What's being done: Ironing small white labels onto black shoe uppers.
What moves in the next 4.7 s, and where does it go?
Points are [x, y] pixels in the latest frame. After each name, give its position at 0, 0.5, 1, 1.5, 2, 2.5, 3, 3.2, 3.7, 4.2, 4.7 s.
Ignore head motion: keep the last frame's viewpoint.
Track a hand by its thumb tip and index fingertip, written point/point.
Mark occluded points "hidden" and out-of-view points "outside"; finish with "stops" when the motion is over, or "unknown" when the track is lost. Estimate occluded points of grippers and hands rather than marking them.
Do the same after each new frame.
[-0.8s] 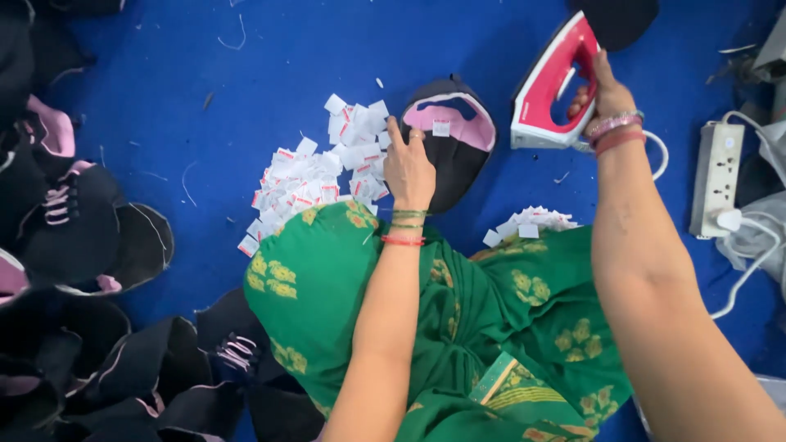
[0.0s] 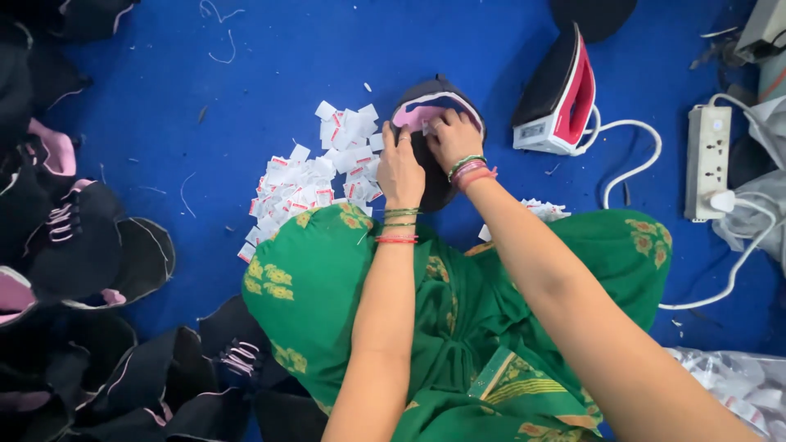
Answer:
black shoe upper with pink lining: [437, 135] [482, 140] hidden hidden hidden hidden hidden hidden hidden hidden hidden
black shoe upper with pink lining: [233, 346] [233, 346] [245, 348] [137, 172] [490, 145] [442, 148] [446, 157] [446, 157] [449, 158] [455, 148] [456, 150]
small white label: hidden hidden hidden hidden hidden hidden hidden [339, 128] [391, 152] [453, 143] [451, 144]
left hand: [407, 157]/[406, 126] [418, 152]/[418, 123] [251, 325]/[208, 321] [123, 221]/[74, 249] [427, 179]/[444, 181] [429, 172]/[401, 125] [325, 131]/[330, 125] [364, 164]/[359, 155] [385, 146]/[390, 144] [449, 131]/[452, 132] [443, 142]/[449, 138]
right hand: [431, 138]/[430, 124] [500, 142]/[498, 133] unknown

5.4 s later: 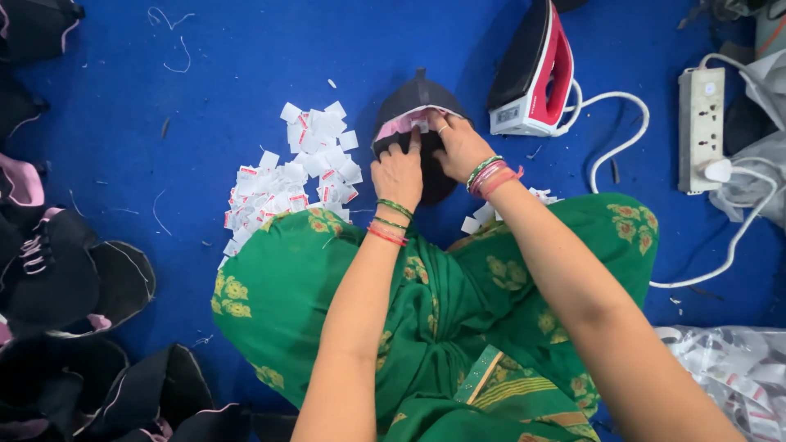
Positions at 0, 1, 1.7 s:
red and white electric iron: [533, 76] [515, 60] [481, 130]
left hand: [411, 162]/[416, 127] [409, 158]/[417, 121] [415, 150]/[419, 111]
right hand: [436, 160]/[431, 112] [523, 44]/outside [442, 136]/[452, 101]

